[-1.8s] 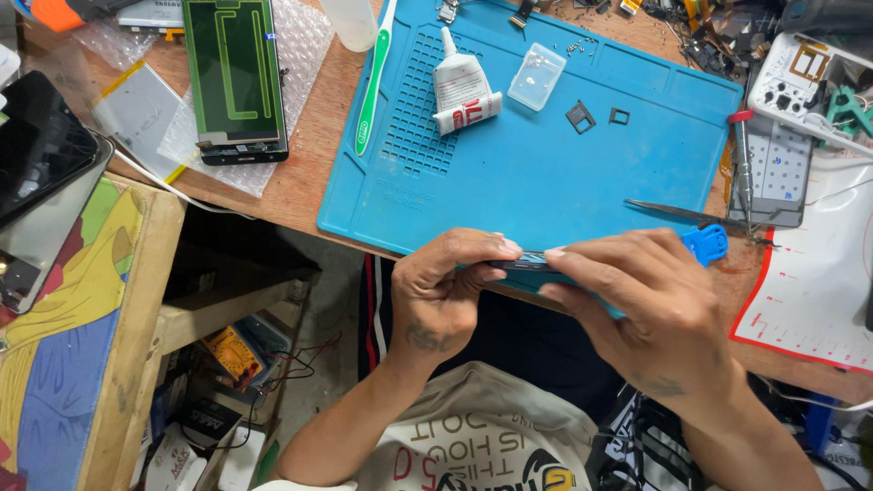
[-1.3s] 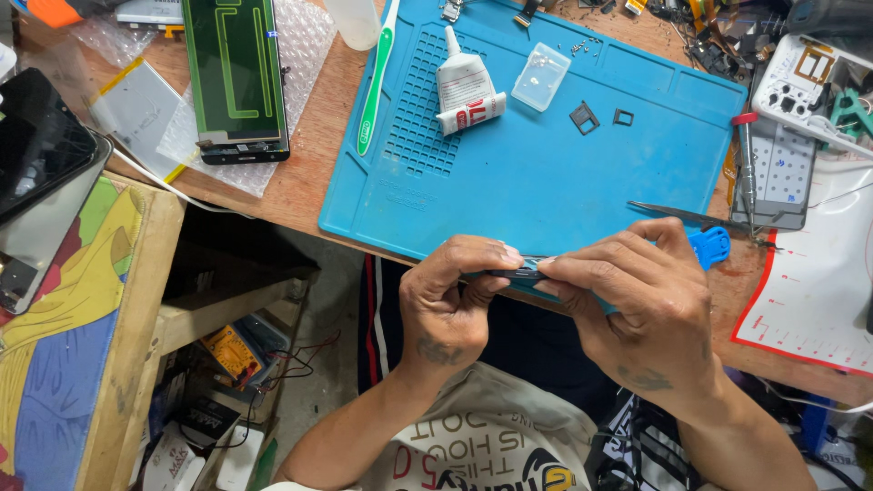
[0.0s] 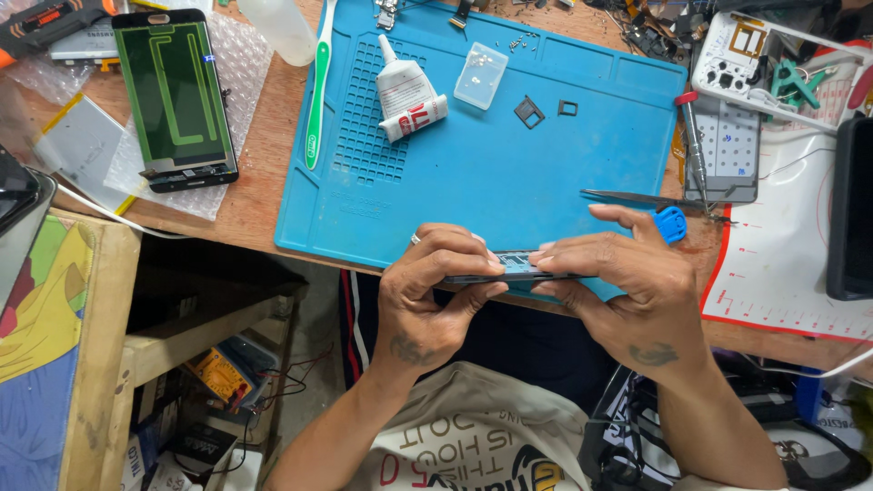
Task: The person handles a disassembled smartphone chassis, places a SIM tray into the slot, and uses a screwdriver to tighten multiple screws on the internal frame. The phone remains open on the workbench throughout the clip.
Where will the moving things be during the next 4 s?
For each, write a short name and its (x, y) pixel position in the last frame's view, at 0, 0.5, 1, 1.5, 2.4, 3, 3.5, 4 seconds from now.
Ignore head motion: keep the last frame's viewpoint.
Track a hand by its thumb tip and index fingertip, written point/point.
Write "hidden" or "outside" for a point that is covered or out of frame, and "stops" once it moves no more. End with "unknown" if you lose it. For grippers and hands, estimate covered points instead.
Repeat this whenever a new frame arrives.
smartphone chassis: (518, 267) (531, 258) (545, 254) (566, 259) (511, 257) (518, 265) (543, 245) (560, 246)
left hand: (509, 290)/(499, 274) (503, 287)/(494, 271) (504, 268)/(494, 243) (489, 292)/(512, 273) (458, 262)/(474, 243) (497, 272)/(494, 255) (467, 259)/(470, 232) (511, 274)/(507, 250)
right hand: (540, 286)/(544, 266) (562, 277)/(573, 259) (593, 263)/(609, 234) (621, 228)/(593, 187) (527, 269)/(526, 240) (527, 267)/(521, 251) (579, 237)/(589, 215) (604, 259)/(604, 195)

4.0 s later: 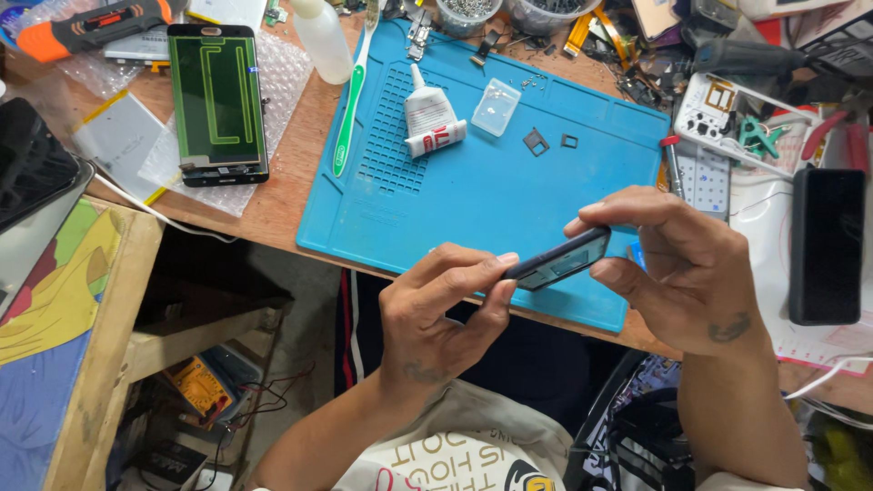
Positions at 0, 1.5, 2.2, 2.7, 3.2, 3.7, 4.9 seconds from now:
smartphone chassis: (557, 259) (514, 226) (521, 208) (530, 212) (528, 205) (462, 213) (436, 213)
larger dark SIM tray: (535, 142) (535, 142) (535, 142) (535, 142) (535, 142) (535, 142) (548, 125)
left hand: (512, 284)/(510, 261) (497, 241)/(495, 231) (500, 242)/(499, 205) (563, 300)/(533, 248) (531, 265)/(523, 251) (427, 213)/(449, 216) (423, 237)/(406, 217)
right hand: (594, 273)/(596, 216) (552, 233)/(531, 235) (531, 240)/(529, 198) (547, 236)/(515, 219) (540, 242)/(522, 206) (565, 172)/(562, 148) (542, 120)/(556, 123)

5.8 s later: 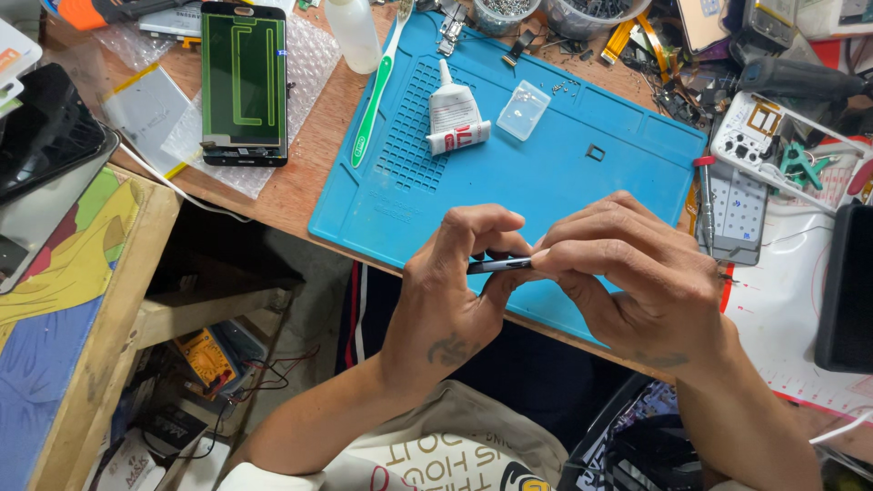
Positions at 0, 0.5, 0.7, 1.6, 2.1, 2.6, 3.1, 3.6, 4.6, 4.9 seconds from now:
smartphone chassis: (525, 263) (516, 262) (507, 256) (520, 253) (505, 236) (495, 243) (498, 243) (496, 243) (513, 190) (497, 204)
smaller dark SIM tray: (595, 153) (595, 153) (595, 153) (595, 153) (562, 189) (516, 238) (511, 239) hidden hidden hidden
left hand: (534, 266)/(505, 220) (535, 266)/(507, 218) (528, 262)/(503, 213) (502, 259)/(485, 233) (482, 240)/(472, 231) (490, 248)/(479, 240) (490, 249)/(479, 240) (489, 247)/(481, 239) (485, 240)/(483, 226) (490, 233)/(484, 232)
right hand: (539, 262)/(543, 252) (535, 269)/(532, 246) (542, 271)/(525, 246) (660, 174)/(648, 151) (600, 159)/(610, 145) (526, 250)/(533, 238) (519, 250)/(524, 236) (521, 250)/(513, 234) (545, 215)/(538, 193) (531, 228)/(521, 205)

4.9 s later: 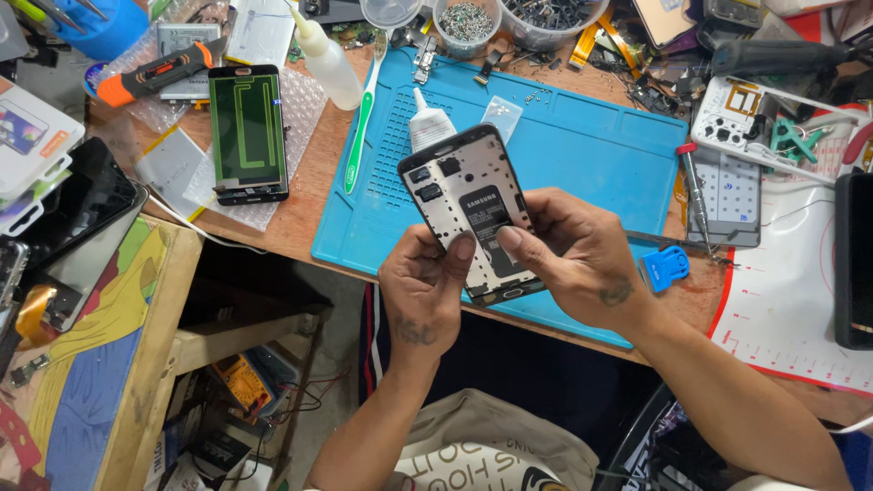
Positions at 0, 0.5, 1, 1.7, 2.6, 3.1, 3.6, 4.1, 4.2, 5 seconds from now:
smartphone chassis: (475, 215) (477, 249) (484, 261) (477, 259) (473, 245) (481, 248) (500, 257) (488, 252) (491, 249) (497, 267)
left hand: (469, 242)/(466, 243) (445, 216)/(452, 220) (458, 227)/(456, 240) (450, 235)/(451, 246) (427, 236)/(429, 233) (407, 237)/(412, 243) (402, 250)/(407, 237) (410, 262)/(411, 243) (416, 261)/(417, 241) (453, 243)/(451, 228)
right hand: (509, 235)/(499, 215) (506, 238)/(501, 251) (505, 232)/(497, 245) (508, 243)/(495, 239) (477, 308)/(493, 205) (487, 302)/(494, 203) (510, 308)/(516, 216) (491, 299)/(525, 211) (488, 301)/(529, 209) (511, 306)/(540, 241)

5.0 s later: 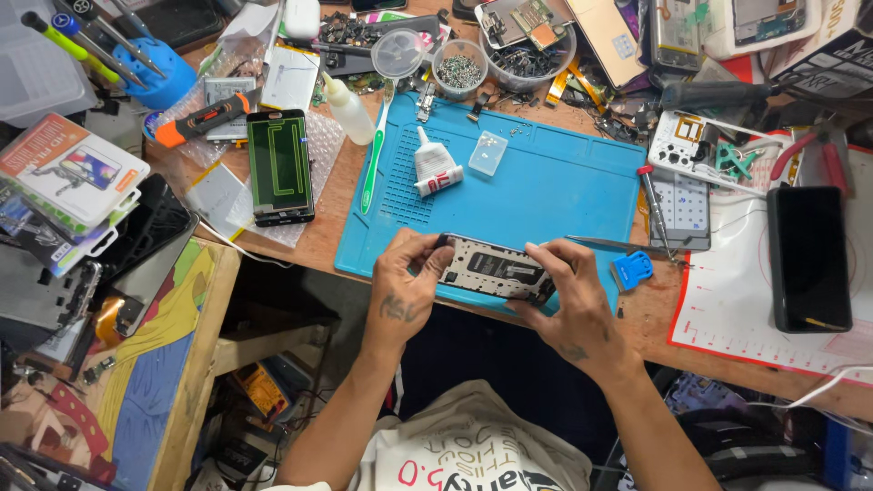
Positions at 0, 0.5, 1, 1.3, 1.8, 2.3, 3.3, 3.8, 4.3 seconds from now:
smartphone chassis: (494, 269) (501, 275) (602, 233) (524, 253) (475, 245) (508, 249) (516, 219) stops
red-capped precision screwdriver: (655, 209) (655, 209) (655, 209) (655, 209) (655, 209) (657, 174) (580, 117) (620, 174) (612, 185)
left hand: (456, 249)/(454, 238) (473, 282)/(474, 255) (417, 209)/(433, 196) (489, 271)/(496, 242) (463, 231)/(459, 207) (508, 229)/(508, 205) (516, 261)/(500, 191) (507, 255)/(496, 188) (514, 255)/(496, 189)
right hand: (508, 304)/(528, 245) (535, 281)/(539, 268) (612, 254)/(604, 237) (542, 273)/(544, 254) (657, 229)/(661, 217) (651, 184)/(659, 174) (571, 115)/(611, 74) (611, 179)/(646, 157) (602, 191)/(636, 169)

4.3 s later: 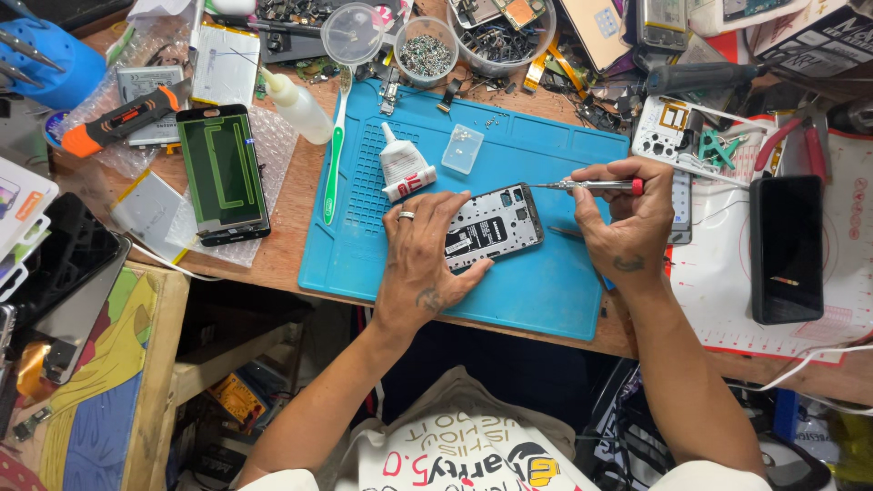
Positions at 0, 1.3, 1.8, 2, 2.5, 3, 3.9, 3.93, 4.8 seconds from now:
red-capped precision screwdriver: (589, 185) (585, 187) (565, 182) (548, 173) (534, 181) (549, 174) (558, 149) (560, 144) (561, 123)
right hand: (578, 191)/(615, 169) (579, 191)/(611, 169) (556, 186)/(577, 147) (536, 185)/(540, 134) (519, 169)/(530, 143) (530, 162)/(539, 143) (543, 152)/(567, 141) (543, 143)/(567, 134) (550, 118)/(571, 118)

